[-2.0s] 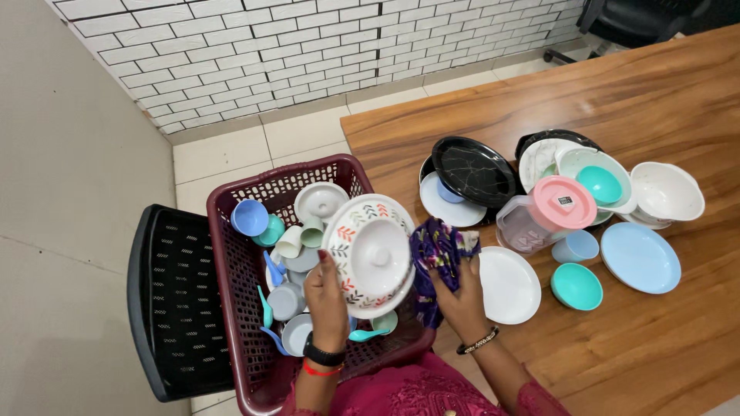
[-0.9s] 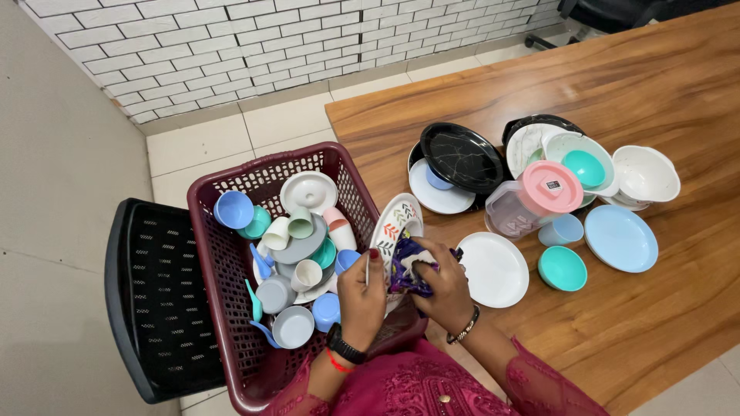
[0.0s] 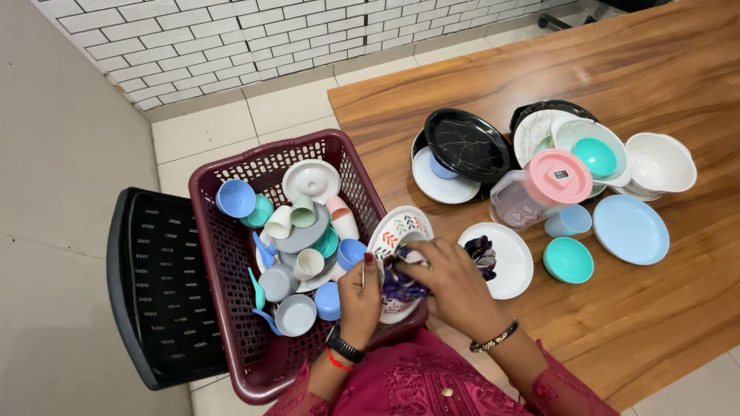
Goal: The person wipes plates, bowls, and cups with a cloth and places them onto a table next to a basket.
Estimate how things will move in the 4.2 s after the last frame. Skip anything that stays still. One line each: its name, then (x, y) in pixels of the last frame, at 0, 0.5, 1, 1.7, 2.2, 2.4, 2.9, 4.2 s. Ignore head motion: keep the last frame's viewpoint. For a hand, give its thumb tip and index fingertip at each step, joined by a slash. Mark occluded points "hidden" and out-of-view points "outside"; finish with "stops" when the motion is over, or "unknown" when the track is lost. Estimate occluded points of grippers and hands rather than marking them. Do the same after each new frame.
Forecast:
white lid with leaf pattern: (399, 257) (395, 262) (394, 262) (406, 242) (394, 262) (373, 238) (397, 264) (405, 264)
purple floral cloth: (407, 277) (406, 280) (418, 273) (383, 269) (426, 213) (411, 260) (398, 206) (415, 223)
left hand: (371, 256)/(378, 283) (370, 251)/(375, 279) (360, 256)/(372, 284) (336, 260)/(377, 260) (349, 262)/(367, 287) (318, 246)/(349, 247) (375, 237)/(376, 268) (357, 243)/(392, 237)
right hand: (430, 291)/(404, 268) (426, 296)/(401, 268) (419, 297)/(427, 279) (397, 306)/(387, 262) (416, 212)/(426, 192) (408, 262)/(428, 234) (390, 217)/(400, 185) (417, 249)/(422, 220)

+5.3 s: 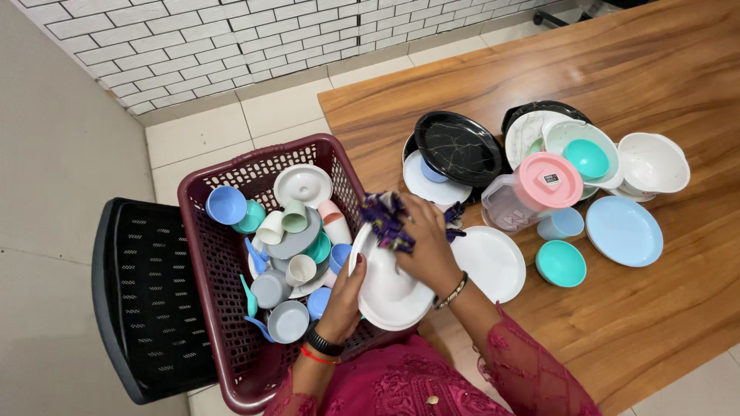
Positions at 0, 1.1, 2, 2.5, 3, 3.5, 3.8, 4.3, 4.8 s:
white lid with leaf pattern: (392, 275) (372, 247) (362, 253) (353, 249) (375, 262) (344, 252) (369, 265) (341, 254) (363, 274)
purple floral cloth: (390, 221) (415, 296) (419, 291) (382, 284) (374, 271) (366, 306) (370, 255) (378, 266) (403, 240)
left hand: (360, 259)/(372, 242) (381, 287)/(368, 241) (331, 277)/(332, 243) (308, 262)/(337, 243) (330, 257)/(360, 243) (296, 258)/(325, 240) (328, 259)/(344, 240) (298, 260)/(321, 243) (343, 279)/(347, 246)
right hand: (393, 246)/(391, 222) (395, 269)/(387, 263) (417, 262)/(405, 260) (389, 316)/(387, 305) (391, 296)/(381, 287) (384, 327)/(363, 313) (385, 271)/(367, 252) (392, 285)/(372, 255) (388, 236)/(390, 225)

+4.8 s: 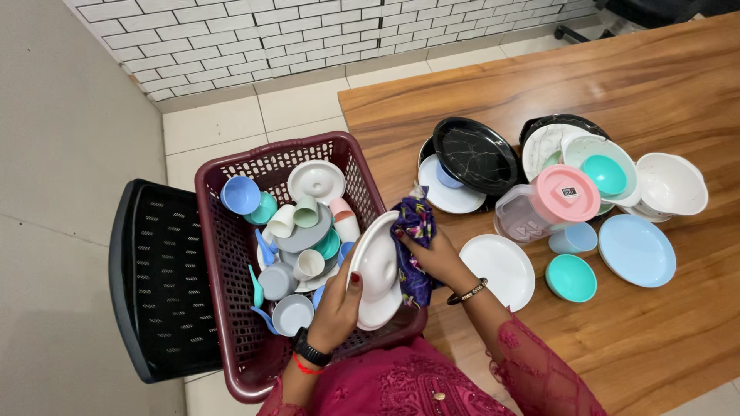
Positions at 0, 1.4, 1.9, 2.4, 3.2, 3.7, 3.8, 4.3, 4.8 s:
white lid with leaf pattern: (376, 270) (390, 274) (402, 246) (398, 271) (402, 239) (411, 287) (416, 276) (392, 237) (405, 265)
purple floral cloth: (414, 240) (424, 258) (437, 263) (435, 257) (448, 265) (434, 264) (457, 256) (439, 284) (411, 259)
left hand: (357, 274)/(361, 242) (386, 291)/(381, 274) (368, 259)/(374, 252) (399, 291)/(398, 259) (375, 248)/(372, 238) (409, 280)/(408, 263) (406, 273)/(404, 259) (356, 241)/(356, 221) (378, 264)/(384, 249)
right hand: (400, 236)/(402, 225) (434, 278)/(428, 247) (439, 238)/(436, 233) (434, 277)/(431, 240) (441, 248)/(445, 239) (435, 278)/(433, 252) (448, 270)/(450, 238) (436, 274)/(436, 267) (394, 279)/(395, 262)

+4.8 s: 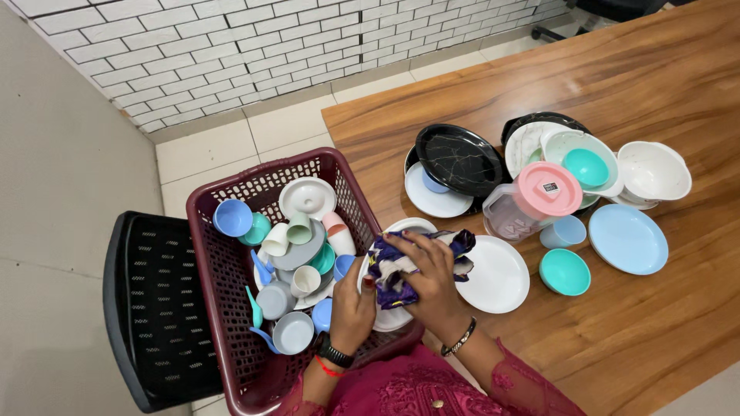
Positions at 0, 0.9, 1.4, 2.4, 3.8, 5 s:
white lid with leaf pattern: (397, 273) (356, 234) (373, 233) (363, 248) (387, 264) (375, 275)
purple floral cloth: (402, 266) (402, 305) (395, 278) (441, 280) (418, 239) (387, 271)
left hand: (370, 274)/(376, 258) (298, 257)/(319, 232) (330, 254)/(348, 235) (310, 250)/(326, 235) (339, 261)/(363, 281) (335, 256)/(372, 248)
right hand: (387, 287)/(386, 270) (411, 322)/(405, 292) (405, 301)/(401, 263) (453, 302)/(436, 275) (408, 242)/(412, 217) (393, 293)/(375, 265)

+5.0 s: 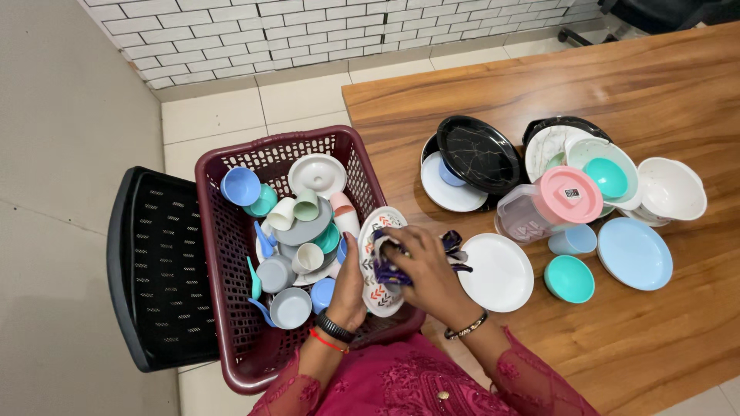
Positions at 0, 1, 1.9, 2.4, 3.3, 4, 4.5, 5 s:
white lid with leaf pattern: (384, 261) (380, 253) (385, 249) (390, 255) (397, 255) (442, 295) (509, 259) (493, 275)
purple floral cloth: (397, 259) (417, 286) (439, 250) (414, 291) (433, 280) (486, 362) (520, 288) (497, 305)
left hand: (346, 238)/(383, 234) (340, 235)/(369, 233) (346, 236)/(374, 233) (345, 237)/(372, 232) (359, 241)/(387, 237) (396, 261)/(412, 271) (409, 285)/(411, 285) (364, 273)/(364, 276)
right hand: (401, 281)/(386, 251) (419, 308)/(411, 293) (436, 256)/(435, 232) (418, 305)/(404, 275) (430, 261)/(435, 246) (493, 314)/(482, 305) (504, 292)/(518, 281) (489, 309)/(503, 294)

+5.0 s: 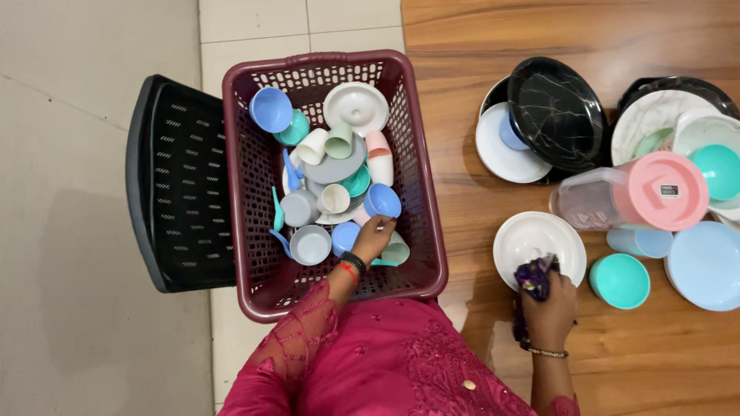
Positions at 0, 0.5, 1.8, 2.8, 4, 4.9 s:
purple floral cloth: (533, 282) (467, 268) (462, 300) (450, 194) (458, 220) (461, 224)
small blue bowl: (383, 202) (382, 197) (423, 298) (439, 212) (448, 179) (456, 193)
left hand: (394, 221)/(393, 223) (383, 219)/(380, 211) (430, 286)/(439, 299) (419, 187)/(414, 211) (440, 181)/(422, 122) (464, 195)/(457, 149)
right hand: (523, 284)/(544, 272) (480, 230)/(482, 222) (451, 315)/(465, 274) (463, 146)/(430, 156) (460, 190)/(458, 181) (469, 203)/(463, 193)

